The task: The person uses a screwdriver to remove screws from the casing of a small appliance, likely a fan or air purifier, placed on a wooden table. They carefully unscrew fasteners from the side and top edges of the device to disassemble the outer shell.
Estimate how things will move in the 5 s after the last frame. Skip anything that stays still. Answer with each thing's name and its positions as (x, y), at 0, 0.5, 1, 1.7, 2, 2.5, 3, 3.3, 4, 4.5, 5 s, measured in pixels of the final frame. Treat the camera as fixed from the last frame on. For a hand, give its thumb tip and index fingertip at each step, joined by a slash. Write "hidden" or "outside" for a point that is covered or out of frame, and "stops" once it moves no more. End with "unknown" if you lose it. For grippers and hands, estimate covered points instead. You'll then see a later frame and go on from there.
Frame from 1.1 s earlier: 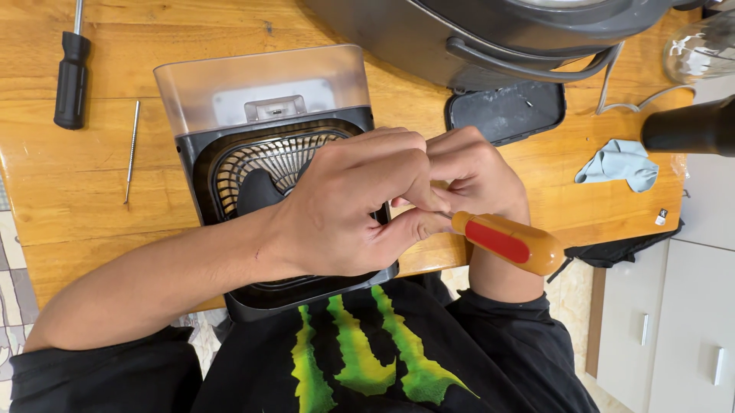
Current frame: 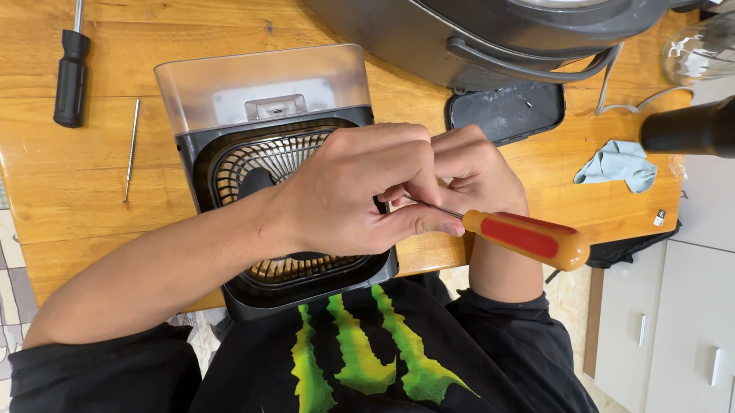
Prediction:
orange and red handled screwdriver: (500, 229) (501, 221) (497, 236) (502, 224) (500, 232) (506, 217) (509, 213) (518, 197) (595, 161) (546, 177) (522, 186)
left hand: (463, 227)/(425, 203) (460, 219)/(424, 201) (462, 236)/(416, 198) (461, 230)/(402, 196) (461, 233)/(420, 196) (461, 218)/(417, 198) (459, 226)/(423, 185) (444, 189)/(427, 177) (440, 177)/(426, 171) stops
right hand: (405, 192)/(409, 203) (412, 199)/(441, 195) (400, 191)/(396, 197) (398, 193)/(412, 194) (399, 195)/(395, 195) (409, 196)/(422, 201) (415, 201)/(396, 191) (421, 189)/(466, 190) (431, 186)/(425, 182) (421, 180)/(446, 193) (408, 187)/(461, 184)

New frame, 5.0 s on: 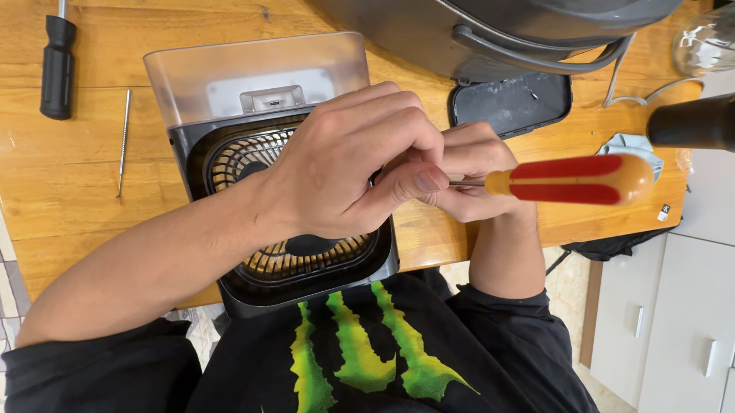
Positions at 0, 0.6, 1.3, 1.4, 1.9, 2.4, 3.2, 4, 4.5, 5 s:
orange and red handled screwdriver: (528, 182) (550, 171) (623, 165) (639, 163) (710, 94) (695, 114) (638, 221) (627, 169) (575, 207) (528, 249)
black fan appliance with translucent tank: (271, 176) (271, 176) (271, 176) (271, 176) (271, 176) (271, 176) (273, 175) (243, 141) stops
left hand: (443, 175)/(427, 169) (442, 174)/(427, 166) (443, 173)/(428, 166) (443, 172)/(429, 166) (450, 170)/(425, 167) (443, 174)/(423, 169) (403, 168)/(389, 157) (381, 105)/(348, 97) (379, 98)/(349, 89) (448, 133)/(427, 135)
right hand: (410, 182)/(464, 179) (420, 177)/(447, 189) (427, 182)/(427, 177) (432, 180)/(428, 175) (562, 104)/(553, 102) (567, 106)/(557, 108) (451, 244)/(444, 250) (439, 204)/(428, 204) (419, 207)/(405, 205) (413, 204)/(410, 205)

